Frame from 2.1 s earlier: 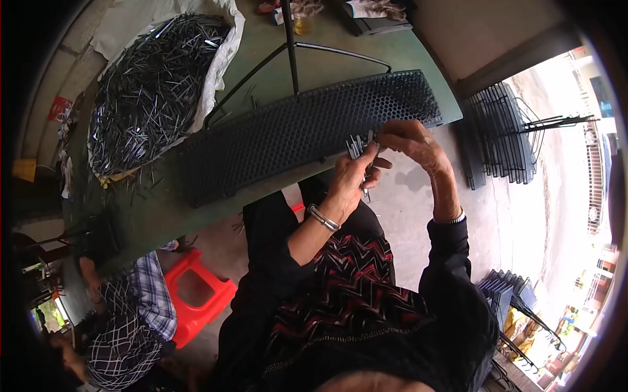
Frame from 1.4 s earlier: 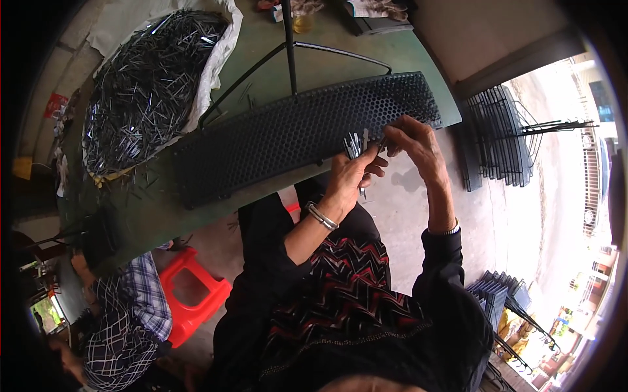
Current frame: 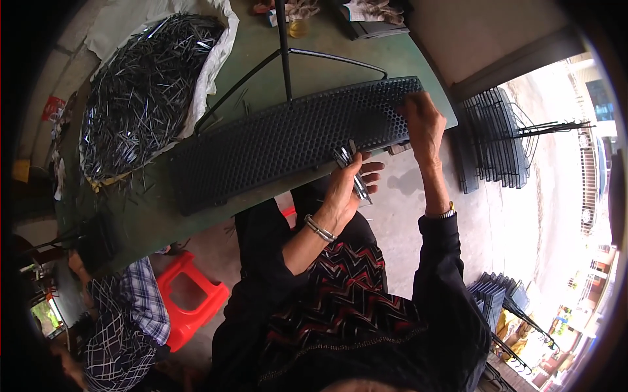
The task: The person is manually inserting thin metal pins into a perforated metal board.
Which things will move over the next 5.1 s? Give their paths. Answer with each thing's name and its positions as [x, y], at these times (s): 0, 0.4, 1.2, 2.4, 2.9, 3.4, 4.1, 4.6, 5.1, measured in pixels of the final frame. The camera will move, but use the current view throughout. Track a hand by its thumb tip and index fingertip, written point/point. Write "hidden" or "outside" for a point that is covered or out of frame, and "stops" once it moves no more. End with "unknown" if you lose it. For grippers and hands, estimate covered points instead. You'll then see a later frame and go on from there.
bunch of thin metal pins: [349, 163] [347, 162] [349, 163] [353, 165] [353, 164] [353, 156] [363, 161] [347, 161] [347, 161]
left hand: [359, 154]/[370, 156] [357, 154]/[368, 157] [367, 155]/[377, 158] [369, 159]/[376, 164] [362, 148]/[375, 155] [369, 149]/[376, 159] [379, 159]/[384, 172] [363, 155]/[368, 162] [365, 155]/[372, 159]
right hand: [411, 99]/[408, 97] [403, 98]/[402, 98] [375, 145]/[372, 145] [383, 147]/[382, 149] [420, 104]/[418, 104] [408, 109]/[408, 106] [382, 149]/[381, 154] [431, 113]/[427, 111] [425, 111]/[423, 109]

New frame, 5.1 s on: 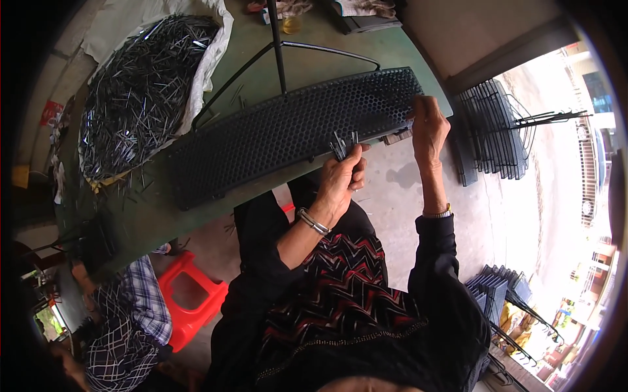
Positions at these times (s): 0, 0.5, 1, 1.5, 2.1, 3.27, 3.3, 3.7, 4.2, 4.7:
bunch of thin metal pins: [342, 152] [343, 155] [344, 157] [348, 157] [352, 161] [349, 156] [348, 156] [351, 160] [340, 156] [350, 157]
left hand: [360, 145]/[367, 149] [365, 149]/[372, 153] [364, 150]/[372, 155] [362, 149]/[374, 156] [372, 155]/[383, 162] [367, 152]/[375, 157] [368, 151]/[376, 157] [374, 156]/[380, 158] [352, 147]/[360, 154] [368, 152]/[374, 156]
right hand: [419, 100]/[417, 99] [417, 97]/[415, 94] [377, 134]/[377, 133] [426, 108]/[426, 106] [379, 141]/[377, 136] [415, 109]/[418, 109] [414, 109]/[417, 109] [380, 148]/[380, 147] [422, 115]/[423, 113] [381, 139]/[380, 134]

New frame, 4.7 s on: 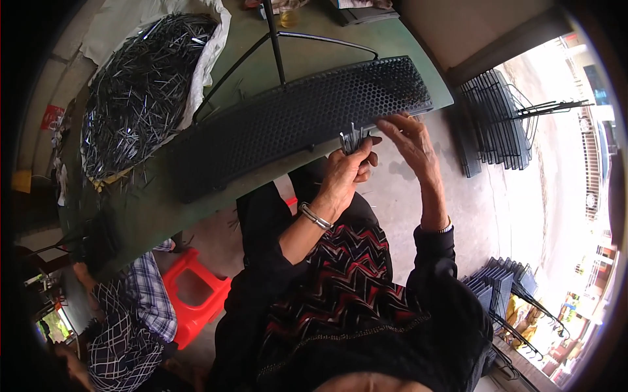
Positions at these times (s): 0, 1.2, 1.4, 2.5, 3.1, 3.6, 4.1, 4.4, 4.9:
bunch of thin metal pins: [351, 146] [339, 138] [337, 138] [342, 139] [339, 140] [336, 138] [338, 136] [346, 134] [345, 137]
left hand: [369, 140]/[375, 144] [352, 131]/[363, 138] [350, 131]/[362, 136] [352, 132]/[365, 138] [349, 135]/[361, 140] [346, 130]/[359, 138] [352, 128]/[360, 138] [361, 127]/[367, 137] [356, 130]/[367, 141]
right hand: [382, 127]/[381, 123] [371, 60]/[376, 61] [364, 62]/[370, 63] [389, 68]/[388, 65] [371, 70]/[372, 69] [369, 70]/[370, 67] [359, 125]/[356, 120] [364, 123]/[362, 122] [400, 79]/[397, 80]

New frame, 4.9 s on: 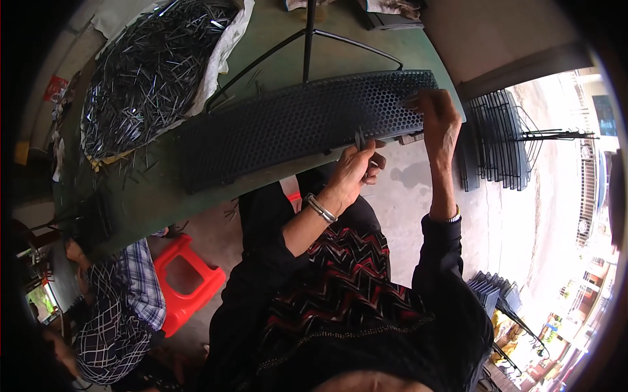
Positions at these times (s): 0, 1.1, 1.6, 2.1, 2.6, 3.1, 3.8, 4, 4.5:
left hand: [373, 138]/[382, 150] [382, 143]/[389, 150] [378, 143]/[390, 151] [383, 143]/[394, 151] [372, 143]/[380, 150] [379, 141]/[386, 151] [371, 144]/[376, 152] stops
right hand: [424, 94]/[420, 95] [412, 91]/[409, 88] [401, 92]/[402, 88] [391, 128]/[388, 128] [419, 92]/[417, 90] [389, 127]/[387, 123] [424, 97]/[424, 93] [425, 96]/[425, 92] [409, 97]/[414, 92]

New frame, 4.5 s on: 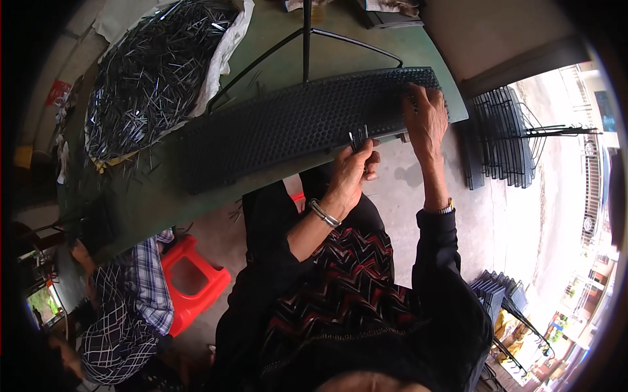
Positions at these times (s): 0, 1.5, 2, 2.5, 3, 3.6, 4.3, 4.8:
bunch of thin metal pins: [358, 142] [363, 149] [367, 148] [367, 151] [372, 152] stops
left hand: [369, 141]/[375, 147] [378, 143]/[386, 150] [381, 145]/[386, 153] [382, 146]/[387, 152] [386, 148]/[393, 152] [387, 153]/[394, 159] stops
right hand: [408, 95]/[413, 90] [387, 143]/[386, 142] [432, 95]/[433, 95] [414, 106]/[415, 99] [433, 107]/[433, 107] [429, 103]/[429, 100] [429, 125]/[427, 124] [434, 107]/[435, 105]

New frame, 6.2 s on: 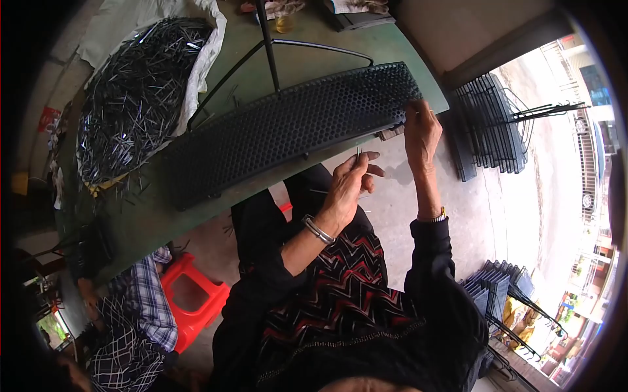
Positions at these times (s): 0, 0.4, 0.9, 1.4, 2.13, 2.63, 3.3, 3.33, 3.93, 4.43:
bunch of thin metal pins: [358, 158] [364, 158] [369, 160] [377, 160] hidden hidden hidden hidden hidden hidden
left hand: [366, 153]/[378, 157] [369, 154]/[383, 157] [372, 157]/[388, 169] [383, 162]/[395, 174] [380, 166]/[387, 175] [370, 165]/[379, 173] [363, 164]/[373, 172] [355, 161]/[366, 169] [199, 166]/[216, 161] [143, 147]/[142, 144]
right hand: [411, 104]/[413, 101] [377, 148]/[373, 146] [423, 107]/[423, 107] [404, 131]/[406, 127] [412, 103]/[411, 99] [390, 88]/[390, 85] [382, 90]/[383, 85] [381, 90]/[382, 83] [303, 132]/[296, 126] [153, 117]/[162, 117]

